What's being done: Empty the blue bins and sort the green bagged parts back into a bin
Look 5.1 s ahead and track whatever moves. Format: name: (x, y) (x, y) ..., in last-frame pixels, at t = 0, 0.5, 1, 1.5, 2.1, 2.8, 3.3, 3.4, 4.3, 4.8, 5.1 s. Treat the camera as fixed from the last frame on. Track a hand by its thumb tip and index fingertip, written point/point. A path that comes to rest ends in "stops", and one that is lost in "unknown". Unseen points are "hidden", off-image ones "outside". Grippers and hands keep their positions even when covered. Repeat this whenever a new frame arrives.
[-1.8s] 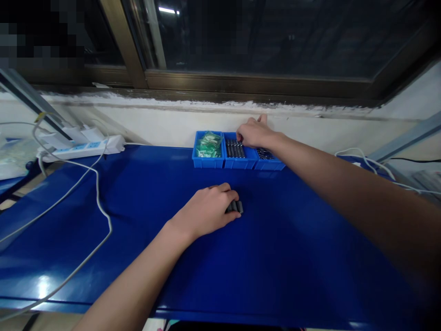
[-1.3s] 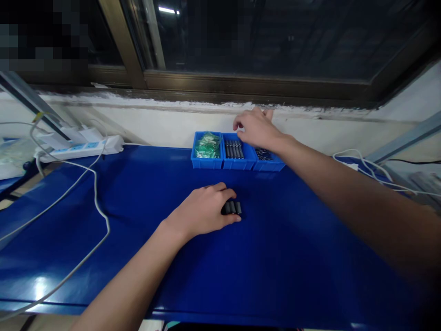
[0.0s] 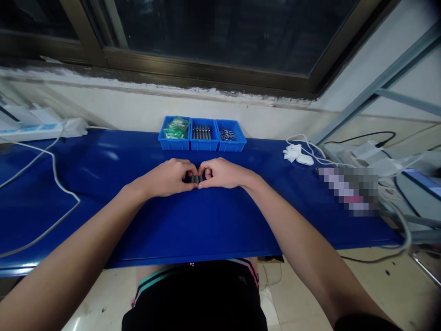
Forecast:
dark AA battery: (199, 179) (199, 179) (200, 180) (204, 179) (203, 181) (204, 180) (205, 183) (205, 182) (204, 182) (203, 130) (197, 132)
right hand: (199, 189)/(202, 181) (199, 189)/(201, 179) (203, 188)/(201, 179) (207, 188)/(204, 178) (206, 190)/(205, 180) (206, 190)/(209, 183) (206, 193)/(210, 186) (207, 193)/(211, 186) (207, 191)/(205, 182) (207, 143)/(201, 134) (201, 140)/(198, 136)

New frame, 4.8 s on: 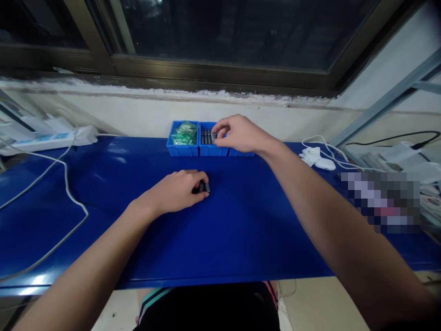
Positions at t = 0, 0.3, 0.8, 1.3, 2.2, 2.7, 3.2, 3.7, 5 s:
dark AA battery: (207, 188) (207, 187) (207, 188) (207, 188) (207, 187) (207, 186) (207, 186) (208, 187) (213, 137)
right hand: (217, 149)/(211, 140) (210, 145)/(207, 141) (212, 139)/(206, 136) (209, 138)/(208, 138) (210, 196)/(209, 185) (211, 202)/(211, 186) unknown

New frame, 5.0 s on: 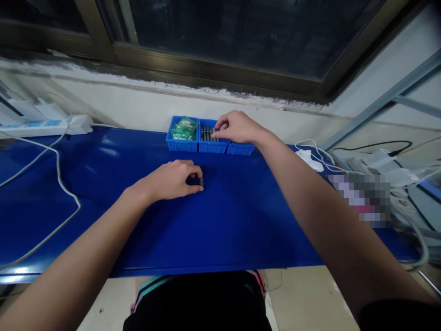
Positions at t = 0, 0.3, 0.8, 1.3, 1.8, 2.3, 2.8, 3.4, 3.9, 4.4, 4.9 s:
dark AA battery: (201, 182) (202, 182) (203, 182) (203, 181) (200, 151) (199, 153) (201, 154) (200, 156) stops
left hand: (200, 188)/(200, 183) (201, 188)/(201, 182) (202, 188)/(202, 183) (202, 188)/(203, 183) (205, 153)/(198, 158) (202, 147)/(197, 166) (207, 153)/(203, 168) (210, 157)/(196, 170) stops
right hand: (213, 137)/(216, 133) (208, 141)/(211, 137) (209, 139)/(212, 136) (207, 134)/(209, 136) (207, 161)/(199, 149) (200, 162)/(201, 156) stops

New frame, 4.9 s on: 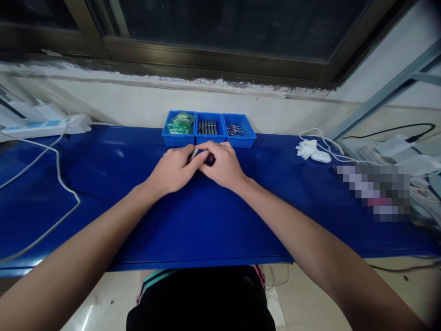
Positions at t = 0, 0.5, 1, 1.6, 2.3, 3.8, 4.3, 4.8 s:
dark AA battery: (195, 152) (196, 150) (201, 149) (202, 150) (202, 150) (214, 126) (210, 128) (208, 128)
left hand: (207, 153)/(192, 166) (205, 151)/(195, 160) (205, 151)/(197, 157) (204, 154)/(195, 157) (201, 152)/(198, 160) (205, 158)/(198, 164) stops
right hand: (197, 158)/(195, 151) (197, 158)/(195, 148) (196, 157)/(196, 150) (197, 159)/(195, 152) (195, 158)/(194, 152) (211, 131)/(214, 126) (208, 134)/(212, 130) (207, 130)/(210, 131)

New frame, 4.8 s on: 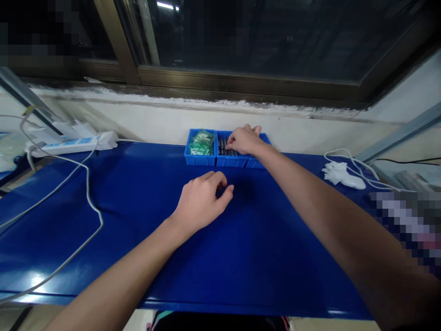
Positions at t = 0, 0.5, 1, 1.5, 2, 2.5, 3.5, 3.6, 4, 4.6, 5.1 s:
blue plastic bin for green bags: (201, 149) (203, 149) (191, 161) (189, 162) (189, 174) (189, 178) (192, 179) (192, 179) (190, 178) stops
blue plastic bin for screws: (257, 160) (264, 154) (269, 167) (267, 165) (276, 177) (277, 181) (273, 184) (273, 184) (276, 184) stops
bunch of green bagged parts: (201, 143) (201, 143) (191, 156) (190, 156) (190, 168) (190, 175) stops
single green parts bag: hidden hidden hidden hidden hidden (204, 166) (229, 183) stops
pile of silver screws: (260, 152) (260, 152) (266, 163) (263, 161) (268, 174) (269, 179) (265, 185) stops
left hand: (230, 185)/(224, 190) (201, 161)/(198, 145) (175, 148)/(174, 151) (179, 156)/(176, 159) (180, 160)/(177, 164) (183, 160)/(179, 163) (188, 158)/(181, 158) (187, 158)/(180, 158) (188, 156)/(180, 156) stops
right hand: (226, 146)/(229, 148) (256, 159)/(262, 149) (280, 152)/(278, 157) (277, 160)/(277, 159) (281, 165)/(282, 160) (279, 163)/(284, 163) (272, 159)/(276, 157) (272, 158)/(274, 157) (268, 158)/(271, 152) (264, 159)/(266, 152) (265, 158)/(266, 152)

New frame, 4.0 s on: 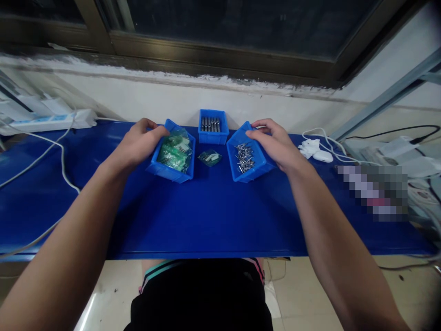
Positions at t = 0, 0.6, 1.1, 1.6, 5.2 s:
blue plastic bin for green bags: (172, 154) (171, 153) (171, 152) (172, 153) (201, 156)
bunch of green bagged parts: (174, 152) (174, 151) (174, 151) (176, 153) (218, 186)
left hand: (169, 131)/(161, 133) (170, 132)/(161, 133) (169, 130)/(159, 133) (174, 128)/(161, 134) (201, 141)/(190, 137)

